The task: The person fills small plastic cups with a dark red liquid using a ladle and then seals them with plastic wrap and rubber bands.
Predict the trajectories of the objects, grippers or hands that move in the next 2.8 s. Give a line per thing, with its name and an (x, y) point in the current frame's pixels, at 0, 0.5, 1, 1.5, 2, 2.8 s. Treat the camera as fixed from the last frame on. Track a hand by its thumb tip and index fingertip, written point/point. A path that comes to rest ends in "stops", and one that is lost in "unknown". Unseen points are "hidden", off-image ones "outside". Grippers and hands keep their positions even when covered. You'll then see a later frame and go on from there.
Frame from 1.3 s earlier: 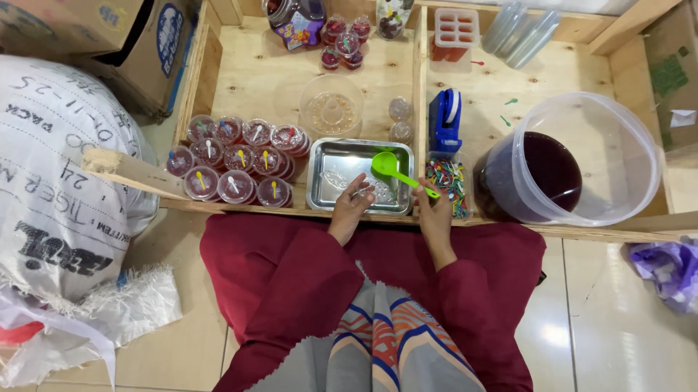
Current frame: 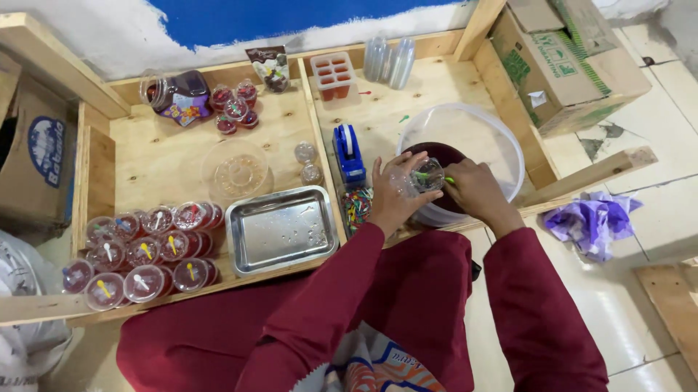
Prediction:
green plastic ladle: (436, 179) (454, 179) (437, 170) (452, 178) (466, 167) (497, 176)
right hand: (441, 183)/(441, 179) (451, 180)/(455, 182) (436, 170)/(434, 166) (445, 181)/(444, 180) (474, 179)/(473, 170) (541, 181)/(526, 179)

